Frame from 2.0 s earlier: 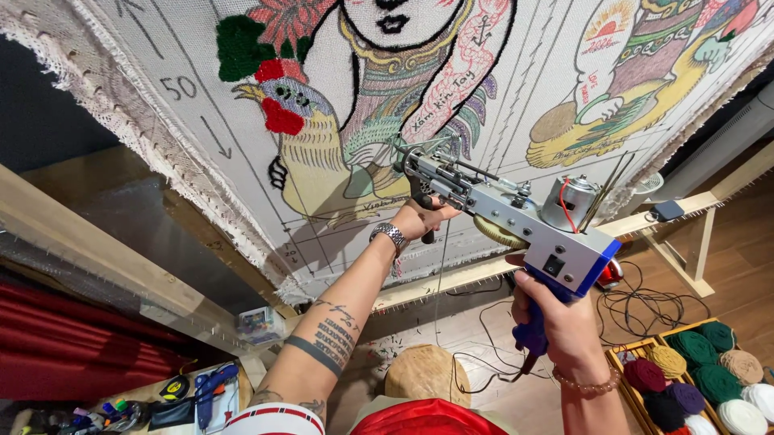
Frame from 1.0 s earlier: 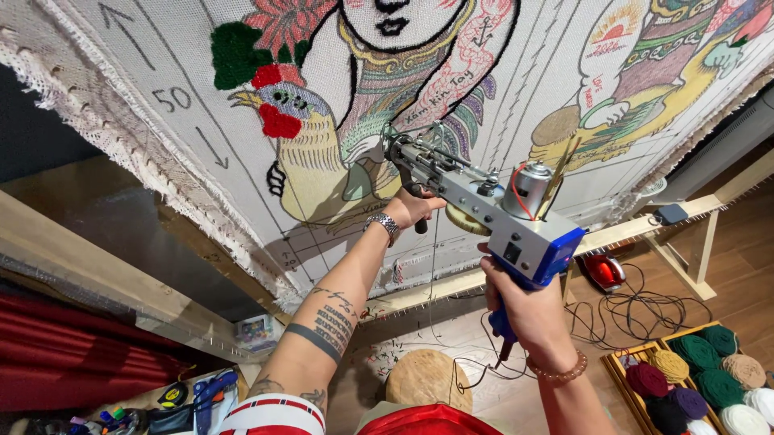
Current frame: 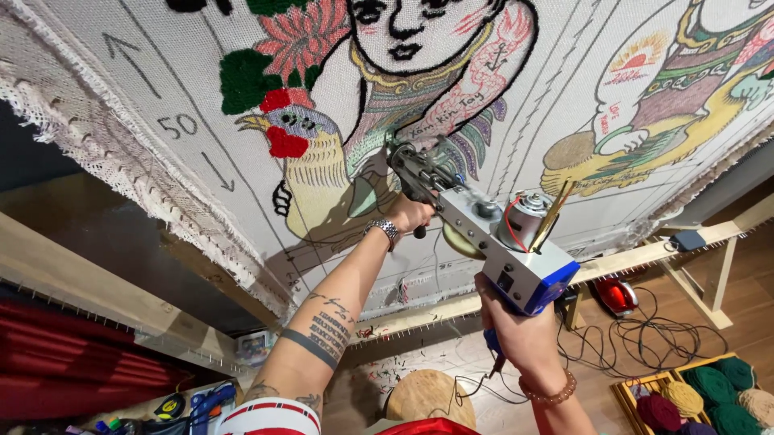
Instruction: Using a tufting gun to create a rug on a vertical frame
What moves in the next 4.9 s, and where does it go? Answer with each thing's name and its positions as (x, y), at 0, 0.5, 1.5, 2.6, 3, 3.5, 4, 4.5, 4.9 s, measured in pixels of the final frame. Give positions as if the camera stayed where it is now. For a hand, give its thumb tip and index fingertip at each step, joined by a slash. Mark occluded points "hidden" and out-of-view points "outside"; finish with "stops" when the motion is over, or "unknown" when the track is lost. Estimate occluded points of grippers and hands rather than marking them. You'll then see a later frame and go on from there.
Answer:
silver and blue tufting gun: (486, 238) (507, 249) (552, 288) (523, 267) (493, 255) (492, 249) (481, 249) (483, 242) (489, 240)
thin gold tweezers: (551, 217) (593, 225) (656, 268) (612, 241) (569, 232) (568, 227) (544, 236) (555, 225) (566, 218)
left hand: (426, 216)/(422, 212) (451, 224)/(429, 222) (471, 255)/(451, 250) (469, 242)/(441, 247) (437, 232)/(430, 233) (438, 226)/(428, 230) (429, 222)/(423, 223) (436, 215)/(423, 224) (435, 201)/(428, 216)
right hand: (480, 287)/(487, 294) (501, 302)/(508, 311) (552, 355)/(547, 341) (519, 325)/(523, 327) (489, 313)/(489, 304) (485, 298)/(484, 303) (476, 299)/(484, 281) (480, 290)/(480, 291) (483, 283)/(489, 300)

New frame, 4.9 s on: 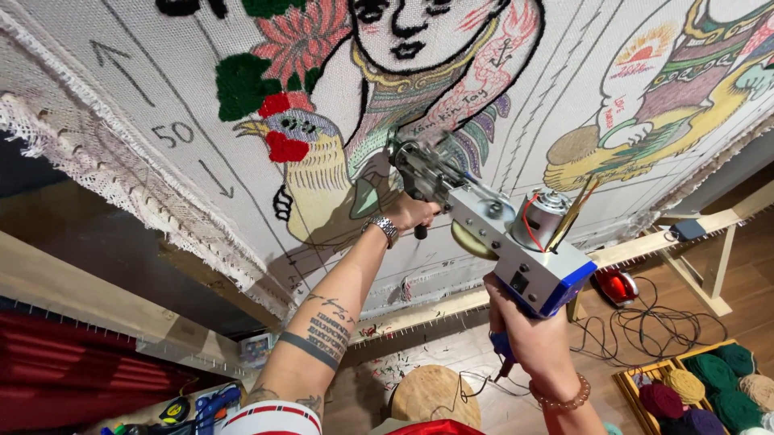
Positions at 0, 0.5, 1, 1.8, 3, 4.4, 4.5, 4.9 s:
silver and blue tufting gun: (493, 239) (525, 252) (581, 285) (565, 296) (558, 288) (513, 263) (504, 262) (494, 251)
thin gold tweezers: (572, 215) (619, 224) (694, 267) (671, 272) (666, 262) (592, 237) (580, 233) (569, 227)
left hand: (436, 199)/(429, 215) (464, 219)/(447, 234) (463, 251)/(493, 241) (494, 264)/(462, 269) (488, 262)/(452, 263) (448, 242)/(458, 232) (449, 233)/(448, 231) (440, 226)/(430, 226)
right hand: (491, 286)/(498, 303) (524, 306)/(532, 325) (592, 359)/(586, 351) (569, 360)/(561, 348) (561, 348)/(552, 341) (515, 331)/(511, 318) (506, 327)/(509, 324) (493, 309)/(488, 297)

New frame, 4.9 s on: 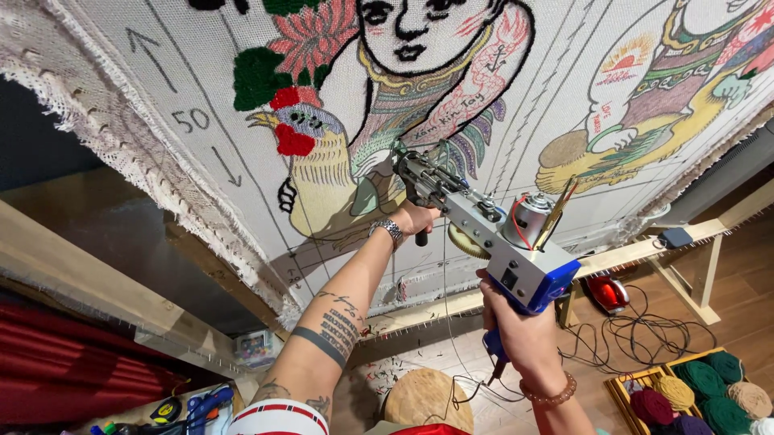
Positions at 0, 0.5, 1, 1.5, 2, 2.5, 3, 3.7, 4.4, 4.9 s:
silver and blue tufting gun: (486, 238) (487, 237) (487, 233) (488, 226) (498, 234) (570, 271) (562, 276) (546, 264) (500, 248) (493, 238)
thin gold tweezers: (555, 214) (558, 212) (555, 209) (563, 203) (578, 206) (680, 247) (663, 252) (634, 238) (570, 220) (564, 213)
left hand: (435, 218)/(426, 218) (431, 221)/(422, 209) (439, 211)/(427, 217) (442, 205)/(427, 214) (444, 209)/(426, 204) (473, 242)/(484, 237) (492, 246)/(485, 250) (476, 242)/(449, 237) (446, 225)/(437, 231) (443, 218)/(429, 213)
right hand: (484, 283)/(479, 274) (485, 280)/(482, 272) (481, 277)/(490, 298) (482, 267)/(489, 283) (493, 273)/(490, 271) (573, 327)/(576, 329) (566, 335)/(561, 327) (548, 323)/(540, 312) (501, 299)/(502, 289) (493, 282)/(489, 277)

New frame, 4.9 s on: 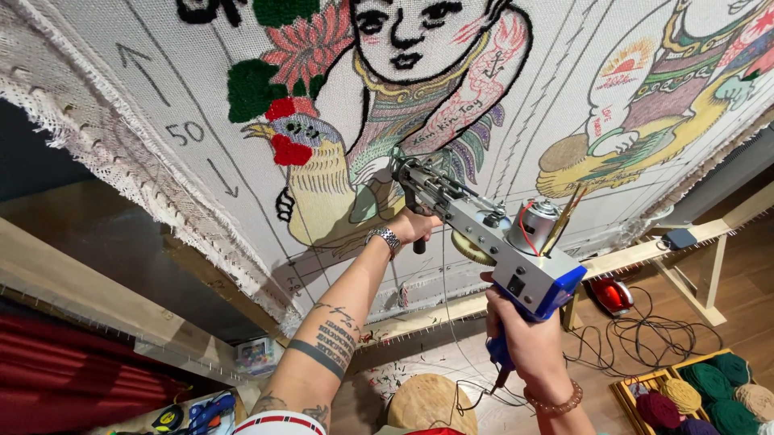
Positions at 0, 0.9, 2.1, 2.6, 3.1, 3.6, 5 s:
silver and blue tufting gun: (491, 245) (486, 246) (513, 254) (583, 286) (623, 289) (617, 293) (563, 290)
thin gold tweezers: (562, 220) (555, 225) (601, 230) (702, 269) (749, 280) (740, 278) (665, 265)
left hand: (441, 224)/(427, 220) (436, 223)/(429, 231) (459, 230)/(450, 233) (501, 249)/(469, 247) (428, 213)/(424, 174) (407, 175)/(414, 156) (486, 263)/(478, 271)
right hand: (490, 292)/(486, 286) (485, 293)/(484, 297) (514, 305)/(512, 302) (587, 345)/(573, 334) (620, 352)/(601, 325) (617, 356)/(596, 336) (572, 356)/(570, 348)

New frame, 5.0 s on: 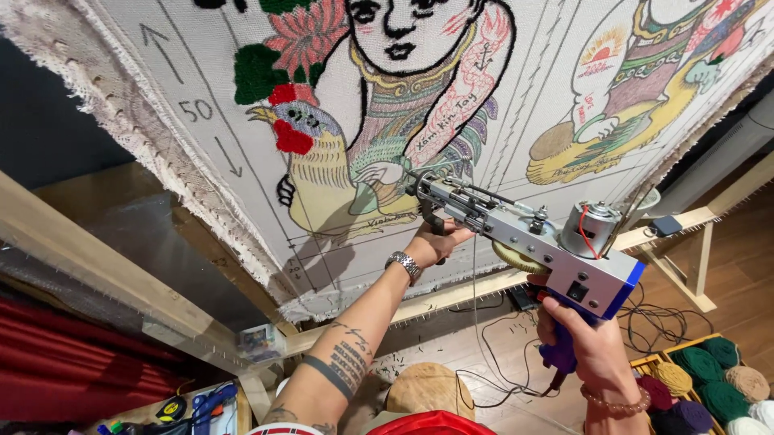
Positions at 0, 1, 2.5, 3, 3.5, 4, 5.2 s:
silver and blue tufting gun: (541, 248) (526, 243) (528, 237) (530, 237) (527, 235) (497, 225) (471, 219)
thin gold tweezers: (628, 219) (604, 213) (610, 208) (610, 209) (604, 207) (566, 198) (527, 201)
left hand: (473, 231)/(466, 239) (466, 232)/(463, 231) (463, 226)/(455, 220) (461, 229)/(455, 222) (459, 227)/(459, 222) (449, 208)/(446, 211) (420, 202)/(414, 199)
right hand: (547, 300)/(546, 295) (528, 289)/(522, 284) (533, 284)/(517, 273) (534, 286)/(527, 285) (531, 281)/(515, 271) (493, 266)/(487, 256) (471, 265)/(476, 251)

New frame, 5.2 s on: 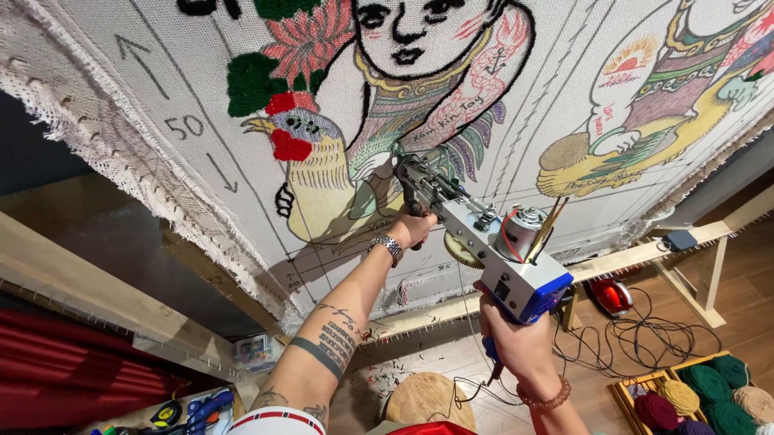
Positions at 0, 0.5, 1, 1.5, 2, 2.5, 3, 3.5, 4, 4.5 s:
silver and blue tufting gun: (484, 245) (486, 237) (517, 255) (594, 298) (508, 276) (399, 267) (375, 281) (417, 258) (397, 284) (409, 278)
thin gold tweezers: (547, 230) (561, 218) (610, 236) (711, 293) (574, 236) (449, 221) (420, 235) (474, 211) (496, 163) (459, 191)
left hand: (428, 220)/(422, 217) (436, 208)/(425, 216) (460, 229)/(446, 226) (504, 262)/(477, 276) (429, 277)/(427, 275) (338, 288)/(346, 307) (320, 297)/(326, 328) (360, 288)/(371, 314) (341, 315)/(353, 335) (344, 283)/(332, 300)
right hand: (485, 305)/(491, 288) (491, 293)/(485, 281) (518, 312)/(523, 325) (598, 365)/(573, 335) (531, 327)/(542, 322) (423, 185)/(416, 175) (426, 162)/(419, 149) (473, 199)/(461, 197) (512, 165)/(477, 165) (443, 195)/(437, 187)

